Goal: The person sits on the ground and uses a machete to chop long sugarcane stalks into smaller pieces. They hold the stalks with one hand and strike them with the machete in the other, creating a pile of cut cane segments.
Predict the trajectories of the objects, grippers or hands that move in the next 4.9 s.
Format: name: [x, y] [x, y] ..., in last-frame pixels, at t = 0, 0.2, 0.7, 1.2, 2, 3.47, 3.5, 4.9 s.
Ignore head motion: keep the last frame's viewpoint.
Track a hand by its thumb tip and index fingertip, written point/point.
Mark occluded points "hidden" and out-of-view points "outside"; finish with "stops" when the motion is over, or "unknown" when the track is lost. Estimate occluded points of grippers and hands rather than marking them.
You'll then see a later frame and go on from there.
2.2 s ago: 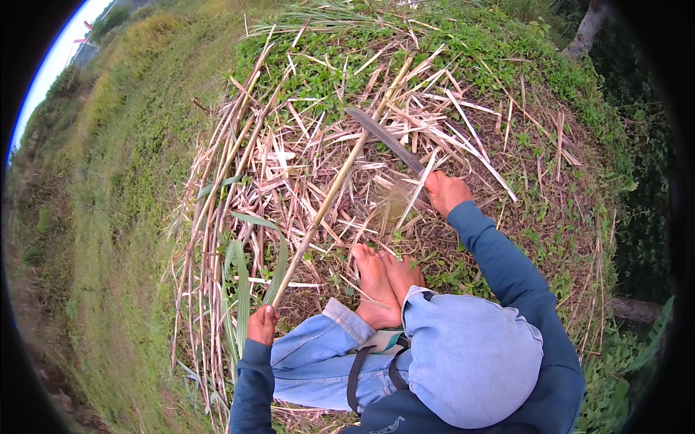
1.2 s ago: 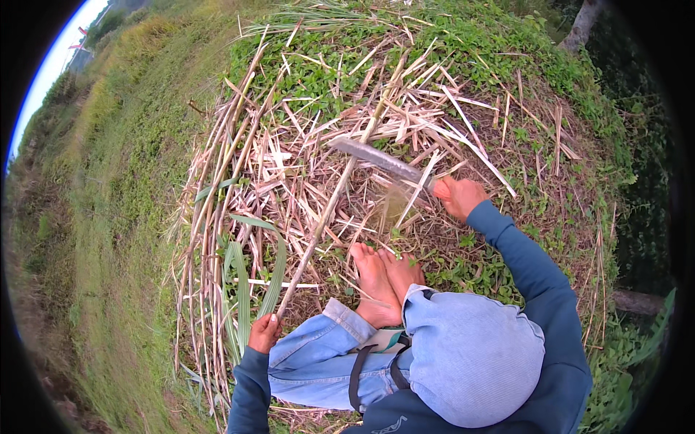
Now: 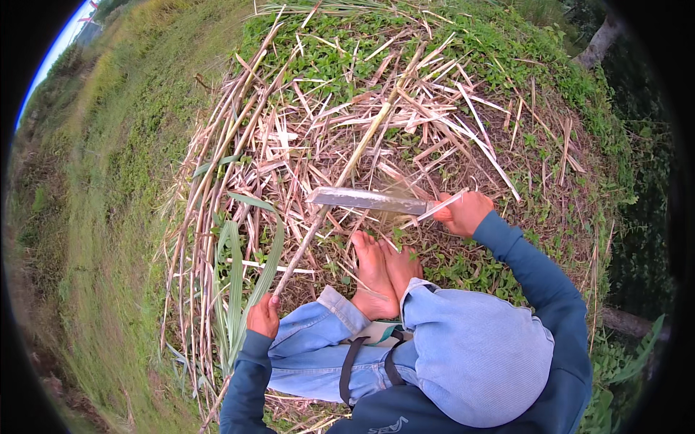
machete with orange handle: [386, 203] [396, 162] [383, 189] [411, 146] [395, 164] [398, 139] [406, 127] [416, 119]
long yellow-green sugarcane stalk: [315, 226] [316, 223] [312, 224] [315, 228] [318, 215] [292, 225] [293, 226] [283, 227]
left hand: [275, 296]/[274, 306] [275, 297]/[270, 305] [274, 298]/[269, 305] [270, 295]/[274, 310] [269, 289]/[277, 310] [226, 348]/[227, 356] [226, 348]/[227, 355] [203, 354]/[198, 352]
right hand: [448, 212]/[448, 200] [446, 204]/[448, 191] [443, 208]/[445, 194] [441, 206]/[446, 196] [455, 184]/[457, 175] [453, 164]/[452, 153] stops

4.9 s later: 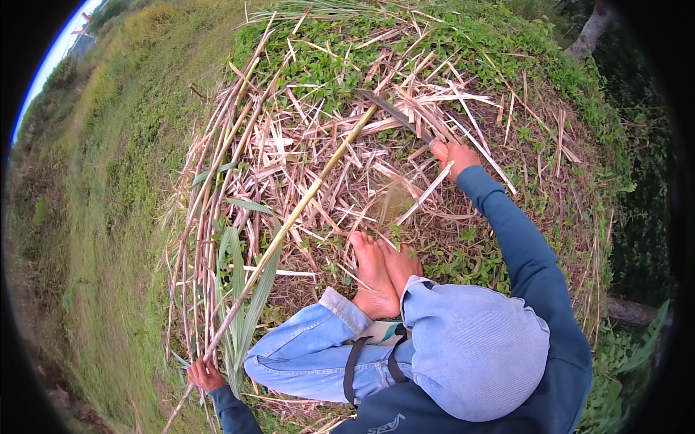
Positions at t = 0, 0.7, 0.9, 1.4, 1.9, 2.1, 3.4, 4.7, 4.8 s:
machete with orange handle: [406, 122] [397, 138] [404, 121] [404, 122] [391, 146] [406, 133] [437, 151] [342, 179] [346, 167]
long yellow-green sugarcane stalk: [281, 234] [272, 245] [266, 246] [263, 246] [258, 251] [259, 254] [304, 209] [282, 221] [285, 217]
left hand: [207, 363]/[202, 361] [201, 367]/[194, 364] [196, 367]/[190, 364] [195, 363]/[189, 360] [191, 369]/[186, 369] [193, 370]/[188, 372] [277, 276]/[275, 276] [252, 305]/[259, 318] [251, 304]/[258, 318]
right hand: [444, 166]/[446, 157] [441, 170]/[443, 161] [440, 167]/[444, 159] [439, 174]/[448, 169] [438, 179]/[443, 170] [446, 175]/[450, 166] [443, 206]/[454, 199] [397, 192]/[402, 181] [400, 186]/[403, 174]

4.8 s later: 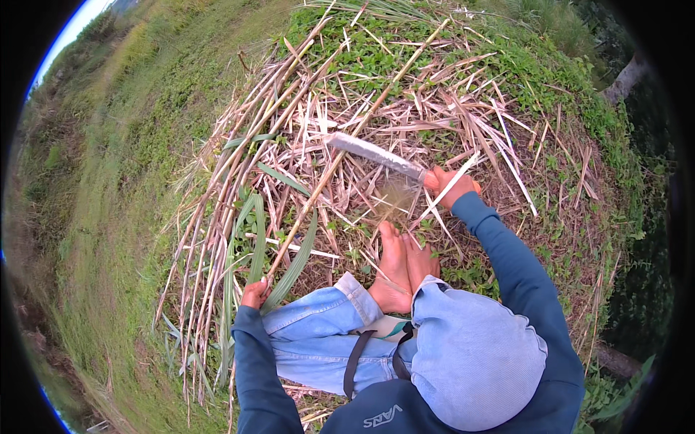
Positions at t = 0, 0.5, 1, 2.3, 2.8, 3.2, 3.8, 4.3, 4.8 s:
machete with orange handle: [387, 158] [393, 150] [392, 150] [404, 146] [413, 138] [417, 147] [398, 157] [384, 184] [403, 139]
long yellow-green sugarcane stalk: [315, 195] [313, 196] [313, 197] [320, 207] [313, 212] [324, 199] [322, 190] [327, 191] [333, 183]
left hand: [262, 275]/[265, 291] [263, 274]/[269, 285] [263, 266]/[267, 284] [265, 270]/[272, 296] [267, 271]/[268, 286] [374, 263]/[377, 242] [295, 241]/[291, 238] [293, 253]/[290, 246] [293, 250]/[290, 246]
right hand: [434, 186]/[439, 177] [433, 192]/[440, 178] [417, 193]/[427, 183] [442, 191]/[447, 182] [445, 185]/[450, 172] [442, 187]/[450, 188] [436, 205]/[446, 195] [439, 197]/[443, 187] [438, 183]/[445, 176]

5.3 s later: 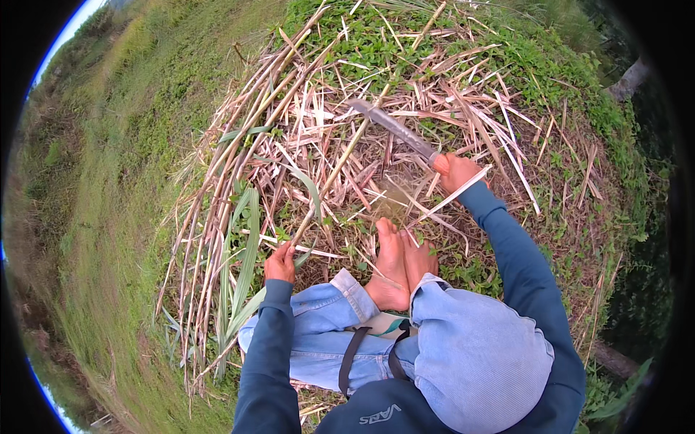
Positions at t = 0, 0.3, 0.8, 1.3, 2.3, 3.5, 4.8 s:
machete with orange handle: [404, 135] [398, 149] [392, 176] [444, 129] [468, 107] [383, 165] [354, 218]
long yellow-green sugarcane stalk: [329, 182] [330, 184] [325, 192] [302, 163] [314, 167] [312, 217] [303, 233]
left hand: [289, 249]/[286, 245] [293, 250]/[289, 244] [294, 253]/[289, 245] [288, 189]/[290, 188] [287, 222]/[282, 220] [280, 292]/[274, 284] [293, 276]/[286, 269]
right hand: [440, 178]/[446, 169] [441, 185]/[448, 174] [449, 185]/[451, 170] [464, 181]/[468, 175] [470, 162]/[478, 153] [428, 208]/[433, 194] [410, 248]/[416, 234]

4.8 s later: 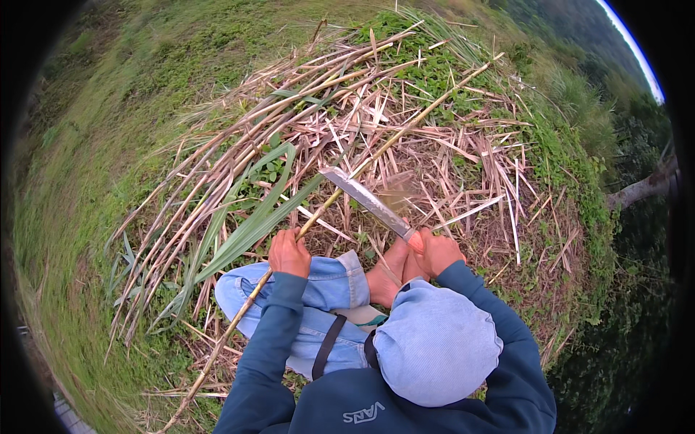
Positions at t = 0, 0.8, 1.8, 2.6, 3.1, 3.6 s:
machete with orange handle: [378, 208] [377, 203] [419, 191] [402, 165] [386, 184] [380, 201]
long yellow-green sugarcane stalk: [326, 204] [323, 212] [336, 190] [328, 168] [327, 184] [331, 193]
left hand: [300, 240]/[297, 231] [304, 245]/[301, 244] [309, 212]/[300, 197] [268, 224]/[264, 233] [276, 248]/[278, 265] [287, 255]/[296, 270]
right hand: [418, 251]/[426, 240] [421, 238]/[425, 226] [428, 245]/[433, 239] [416, 221]/[427, 215] [420, 231]/[428, 219] [424, 233]/[430, 225]

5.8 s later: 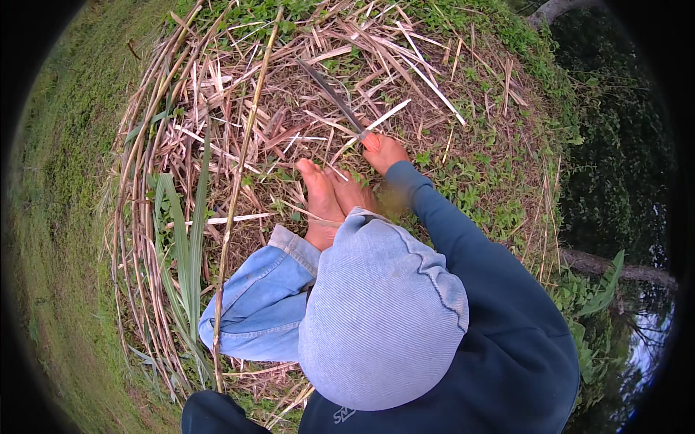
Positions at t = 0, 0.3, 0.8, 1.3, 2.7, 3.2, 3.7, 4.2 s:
machete with orange handle: [341, 105] [330, 108] [283, 141] [275, 143] [271, 163] [263, 127] [262, 154] [263, 176]
long yellow-green sugarcane stalk: [237, 184] [226, 206] [210, 192] [221, 178] [215, 178] [217, 163] [215, 173] [215, 169]
right hand: [358, 153]/[365, 146] [357, 155]/[364, 148] [339, 179]/[345, 164] [334, 161]/[338, 146] [337, 156]/[333, 140] [323, 142]/[321, 129] stops

